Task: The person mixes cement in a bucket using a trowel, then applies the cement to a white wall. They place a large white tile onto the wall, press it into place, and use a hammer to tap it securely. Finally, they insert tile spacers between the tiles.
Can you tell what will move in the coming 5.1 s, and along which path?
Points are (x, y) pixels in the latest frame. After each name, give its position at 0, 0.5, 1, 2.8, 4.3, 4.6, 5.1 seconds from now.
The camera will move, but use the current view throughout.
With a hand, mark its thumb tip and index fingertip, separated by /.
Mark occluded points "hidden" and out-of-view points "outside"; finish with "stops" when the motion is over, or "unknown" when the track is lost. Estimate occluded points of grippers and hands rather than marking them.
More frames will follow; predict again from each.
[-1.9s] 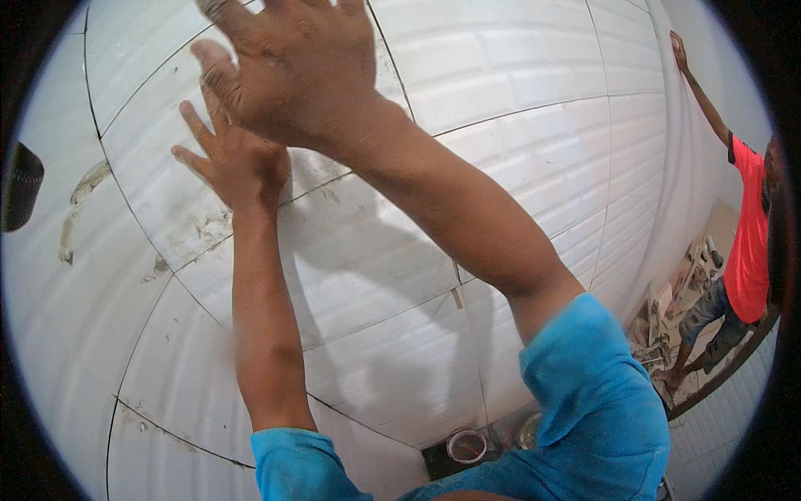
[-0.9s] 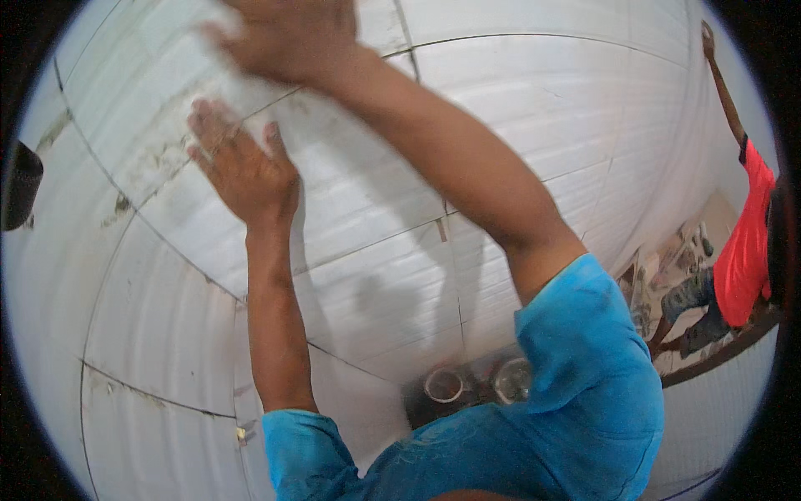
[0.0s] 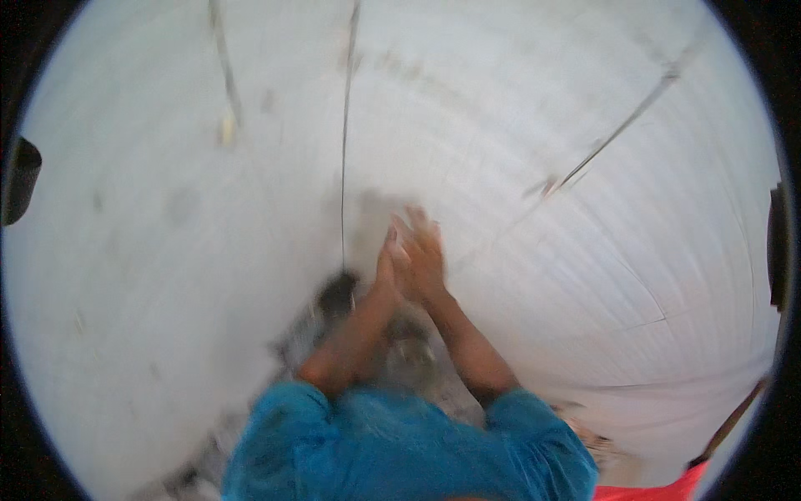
orange-handled snips: hidden (388, 333) (388, 333) (381, 351) (523, 339) (529, 311) (585, 303)
long thin brown strip: hidden hidden hidden (274, 390) hidden (462, 281) (483, 216)
left hand: (397, 216)/(419, 216) (301, 410)/(304, 412) (302, 446)/(303, 449) (222, 343)/(222, 327) (432, 308)/(430, 296) (478, 231)/(474, 220) (519, 193)/(545, 174)
right hand: (409, 239)/(421, 215) (390, 398)/(401, 402) (365, 404)/(369, 402) (384, 359)/(392, 347) (479, 325)/(475, 325) (485, 311)/(484, 307) (544, 321)/(554, 318)

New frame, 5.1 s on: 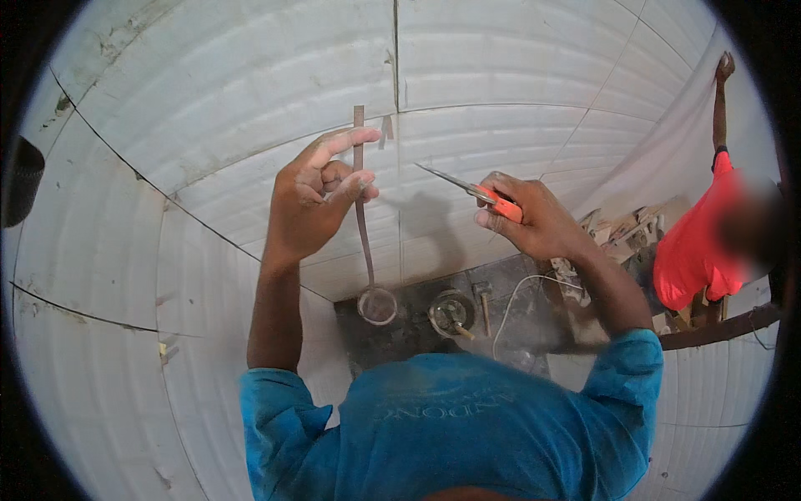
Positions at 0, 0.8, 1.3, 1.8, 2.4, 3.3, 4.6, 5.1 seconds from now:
orange-handled snips: (482, 194) (491, 192) (479, 212) (496, 182) (454, 197) (455, 211) (397, 217) (362, 238)
long thin brown strip: (360, 210) (416, 249) (428, 260) (405, 247) (406, 235) (407, 252) (368, 248) (387, 290)
left hand: (365, 169)/(368, 135) (411, 219)/(415, 167) (425, 240)/(433, 190) (413, 218)/(418, 191) (426, 225)/(420, 218) (421, 259)/(415, 248) (374, 236)/(381, 236) (352, 230)/(362, 229)
right hand: (478, 218)/(487, 204) (494, 220)/(499, 198) (489, 239)/(487, 219) (480, 211)/(480, 194) (435, 218)/(439, 206) (431, 253)/(437, 239) (386, 248)/(399, 231) (367, 240)/(368, 228)

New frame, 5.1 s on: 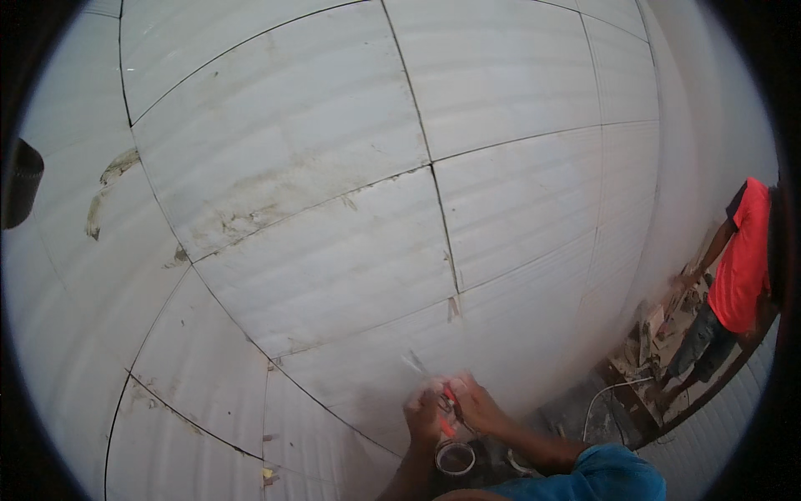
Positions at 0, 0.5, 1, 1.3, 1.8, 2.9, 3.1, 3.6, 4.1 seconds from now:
orange-handled snips: (442, 391) (469, 390) (525, 480) (500, 500) (504, 475) (504, 475) (504, 475) hidden hidden
long thin brown strip: (466, 432) (483, 458) (497, 480) (501, 488) (511, 482) hidden hidden hidden hidden
small brown spacer piece: hidden hidden hidden hidden hidden (537, 387) (528, 372) (479, 314) (466, 251)
left hand: (433, 386)/(442, 384) (462, 401)/(468, 398) (465, 470)/(464, 473) (477, 481)/(476, 485) (479, 460)/(478, 459) (528, 395)/(526, 389) (513, 387)/(520, 376) (468, 318)/(470, 314) (455, 263)/(459, 254)
right hand: (448, 390)/(446, 382) (483, 397)/(484, 386) (520, 485)/(523, 488) (504, 500)/outside (506, 482)/(509, 482) (546, 389)/(545, 385) (541, 375)/(537, 373) (483, 317)/(479, 310) (467, 253)/(466, 247)

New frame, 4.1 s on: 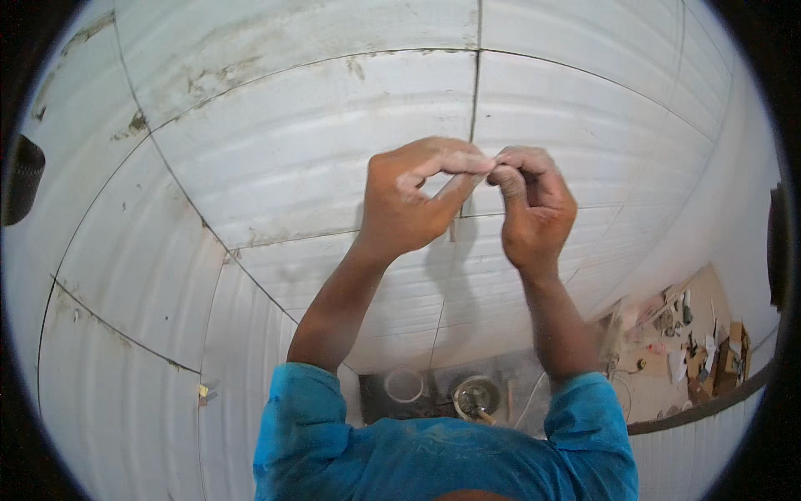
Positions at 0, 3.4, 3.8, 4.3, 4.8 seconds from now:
small brown spacer piece: (493, 163) (466, 54) (459, 55) (453, 66) (453, 66)
right hand: (494, 166)/(495, 159) (474, 53)/(476, 47) (466, 70)/(462, 59) (574, 160)/(584, 154) (527, 347)/(530, 344)

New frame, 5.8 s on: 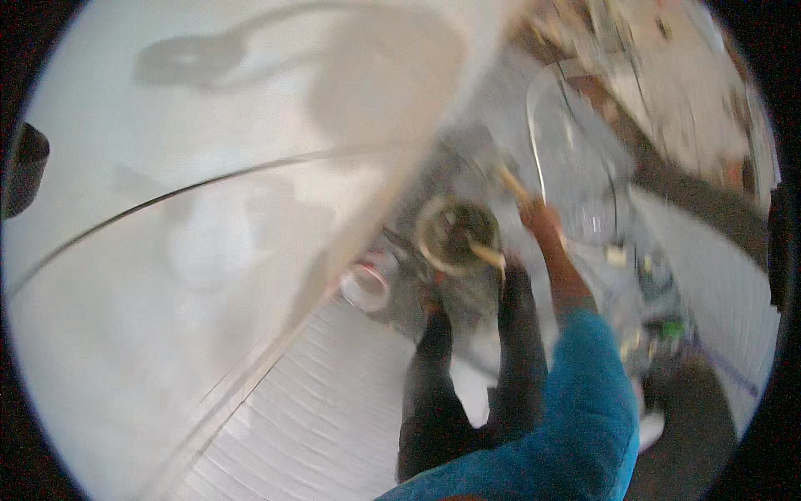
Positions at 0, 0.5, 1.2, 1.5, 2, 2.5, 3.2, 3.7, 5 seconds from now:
right hand: (522, 209)/(530, 202) outside unknown

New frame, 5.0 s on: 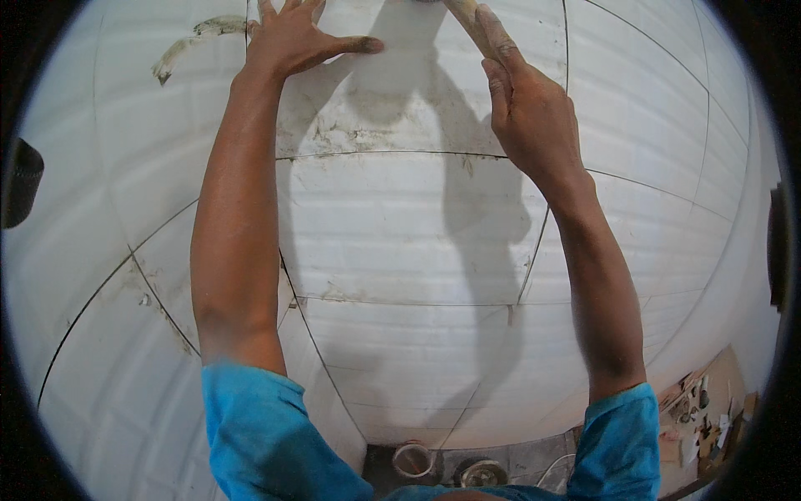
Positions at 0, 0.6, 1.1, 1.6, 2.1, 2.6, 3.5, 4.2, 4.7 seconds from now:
rubber mallet with wooden handle: (461, 13) outside (539, 56) (459, 110) (458, 110) (439, 116) (461, 122) (495, 122) (560, 186)
left hand: (371, 54)/outside (416, 84)/outside (389, 57)/(367, 1) (383, 88)/(359, 35) (389, 88)/(370, 33) (376, 165)/(359, 125) (392, 136)/(369, 98) (422, 130)/(392, 76) (476, 142)/(424, 46)
right hand: (490, 76)/(489, 51) (509, 100)/(519, 46) (549, 177)/(564, 132) (495, 214)/(495, 160) (490, 218)/(504, 162) (470, 224)/(479, 195) (482, 227)/(507, 175) (500, 226)/(523, 179) (550, 203)/(565, 156)

